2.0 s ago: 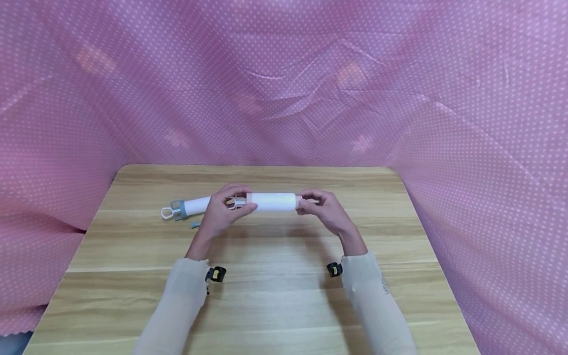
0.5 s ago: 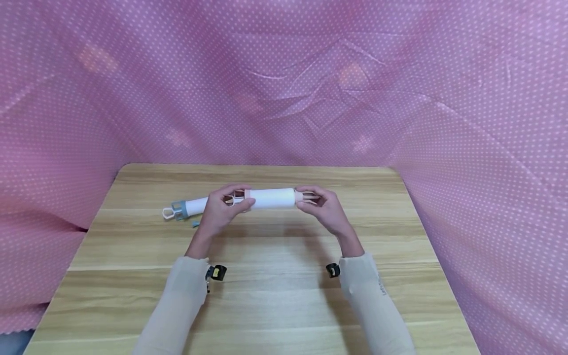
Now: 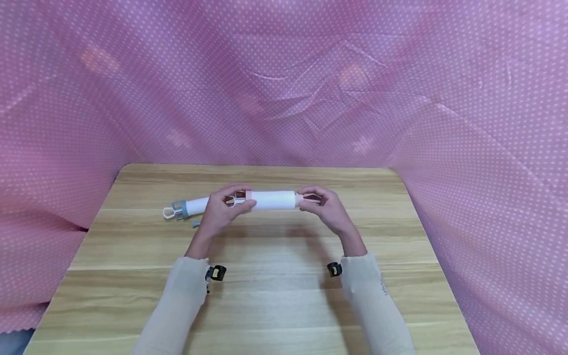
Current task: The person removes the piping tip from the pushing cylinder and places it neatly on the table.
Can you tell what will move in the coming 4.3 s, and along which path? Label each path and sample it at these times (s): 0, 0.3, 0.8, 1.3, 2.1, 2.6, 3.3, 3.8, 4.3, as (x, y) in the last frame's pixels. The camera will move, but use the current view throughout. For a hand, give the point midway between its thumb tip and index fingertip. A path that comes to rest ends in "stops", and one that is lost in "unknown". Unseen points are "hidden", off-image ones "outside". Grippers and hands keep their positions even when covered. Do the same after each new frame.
white piping cylinder with pink collar: (270, 200) (268, 197) (279, 204) (272, 197) (287, 198) (282, 194) (279, 198) stops

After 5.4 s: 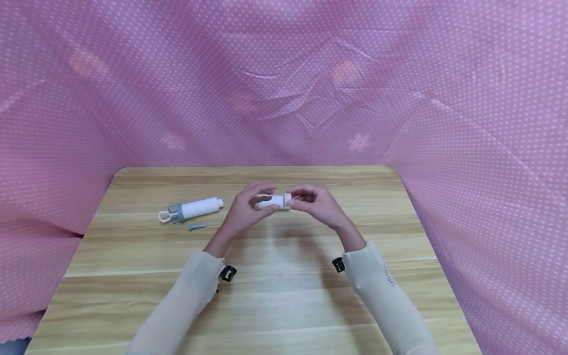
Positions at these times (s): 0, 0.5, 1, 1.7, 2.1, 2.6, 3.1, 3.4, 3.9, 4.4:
pink screw ring: (288, 199) (282, 201) (276, 199) (274, 197) (277, 200) stops
slender pink piping tip: (296, 197) (290, 199) (287, 200) (285, 198) (285, 199) (285, 201) (271, 201) stops

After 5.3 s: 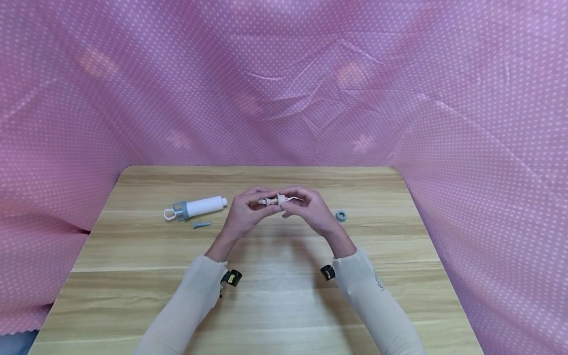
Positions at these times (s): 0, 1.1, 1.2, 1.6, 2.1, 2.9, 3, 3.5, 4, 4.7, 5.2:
pink screw ring: (281, 200) (287, 204) (287, 204) (288, 204) (295, 203) (303, 204) (303, 204) (307, 205) (309, 207) (309, 213) (309, 215)
slender pink piping tip: (272, 201) (278, 206) (276, 206) (268, 208) (258, 209) (252, 209) (251, 209) (248, 210) (247, 212) (245, 216) (246, 219)
left hand: (274, 200) (270, 201) (267, 201) (258, 201) (247, 206) (238, 206) (238, 206) (236, 208) (236, 210) (235, 214) (235, 216)
right hand: (277, 200) (282, 202) (283, 202) (284, 205) (290, 202) (296, 202) (297, 202) (300, 203) (302, 205) (301, 211) (301, 215)

